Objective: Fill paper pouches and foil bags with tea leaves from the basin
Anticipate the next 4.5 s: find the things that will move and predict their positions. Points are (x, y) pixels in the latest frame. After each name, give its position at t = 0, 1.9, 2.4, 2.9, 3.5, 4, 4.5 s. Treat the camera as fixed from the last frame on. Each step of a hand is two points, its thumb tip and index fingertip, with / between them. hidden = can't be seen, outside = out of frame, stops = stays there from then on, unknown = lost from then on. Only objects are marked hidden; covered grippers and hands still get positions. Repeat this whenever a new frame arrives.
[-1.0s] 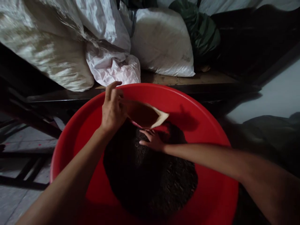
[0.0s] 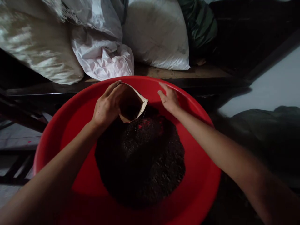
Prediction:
handful of dark tea leaves: hidden (114, 156) (144, 104) hidden hidden hidden hidden
left hand: (115, 102)/(125, 84) (113, 105)/(130, 90) (124, 105)/(132, 87) (116, 104)/(126, 85) (117, 108)/(132, 92) (118, 105)/(133, 91) (116, 104)/(130, 86)
right hand: (158, 93)/(157, 85) (112, 135)/(105, 151) (144, 80)/(137, 94) (155, 102)/(154, 102) (124, 175)/(116, 155) (120, 140)/(109, 135) (152, 109)/(153, 108)

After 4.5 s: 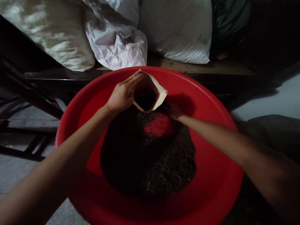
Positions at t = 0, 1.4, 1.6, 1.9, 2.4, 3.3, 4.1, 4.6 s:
brown paper pouch: (149, 92) (146, 97) (147, 100) (142, 101) (141, 102) (144, 106) (145, 103) (145, 102)
left hand: (130, 94)/(147, 76) (129, 98)/(146, 77) (128, 100)/(146, 79) (124, 101)/(142, 80) (126, 99)/(142, 82) (126, 104)/(144, 86) (128, 101)/(146, 84) (128, 101)/(147, 86)
right hand: (165, 104)/(165, 103) (177, 113)/(179, 114) (171, 132)/(174, 129) (170, 138)/(171, 133) (162, 146)/(162, 147) (154, 154)/(152, 155) (153, 137)/(147, 139) (151, 129)/(147, 132)

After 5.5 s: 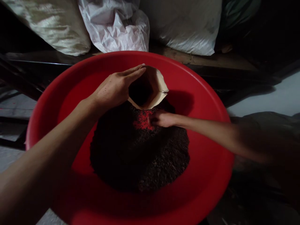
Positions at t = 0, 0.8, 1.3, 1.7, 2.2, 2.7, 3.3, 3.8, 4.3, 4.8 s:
left hand: (126, 86)/(148, 69) (125, 87)/(147, 68) (127, 85)/(147, 68) (127, 87)/(151, 70) (130, 87)/(153, 71) (130, 86)/(152, 70) (130, 86)/(152, 71) (133, 86)/(152, 71) (131, 87)/(150, 70) (130, 87)/(149, 70)
right hand: (153, 123)/(151, 127) (153, 122)/(151, 124) (154, 122)/(154, 126) (153, 123)/(153, 125) (154, 125)/(156, 127) (155, 123)/(155, 125) (156, 119)/(158, 122) unknown

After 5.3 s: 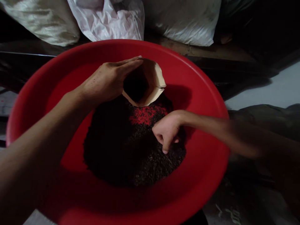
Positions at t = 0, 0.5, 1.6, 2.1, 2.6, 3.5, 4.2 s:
left hand: (126, 77)/(143, 60) (117, 75)/(137, 54) (121, 76)/(141, 58) stops
right hand: (165, 155)/(174, 145) (169, 160)/(174, 152) (154, 117)/(154, 120) unknown

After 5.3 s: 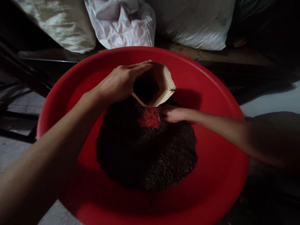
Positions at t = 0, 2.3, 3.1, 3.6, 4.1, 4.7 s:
right hand: (161, 119)/(161, 123) (161, 114)/(158, 117) (161, 113)/(160, 115) (159, 112)/(161, 115) (160, 110)/(159, 114) (167, 119)/(168, 120)

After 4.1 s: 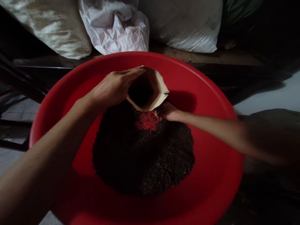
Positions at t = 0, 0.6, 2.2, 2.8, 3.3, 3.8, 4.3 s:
right hand: (157, 113)/(156, 116) (164, 121)/(165, 122) (154, 122)/(152, 123) (151, 123)/(151, 123) (148, 126)/(151, 124) (149, 125)/(153, 125) (150, 125)/(154, 125)

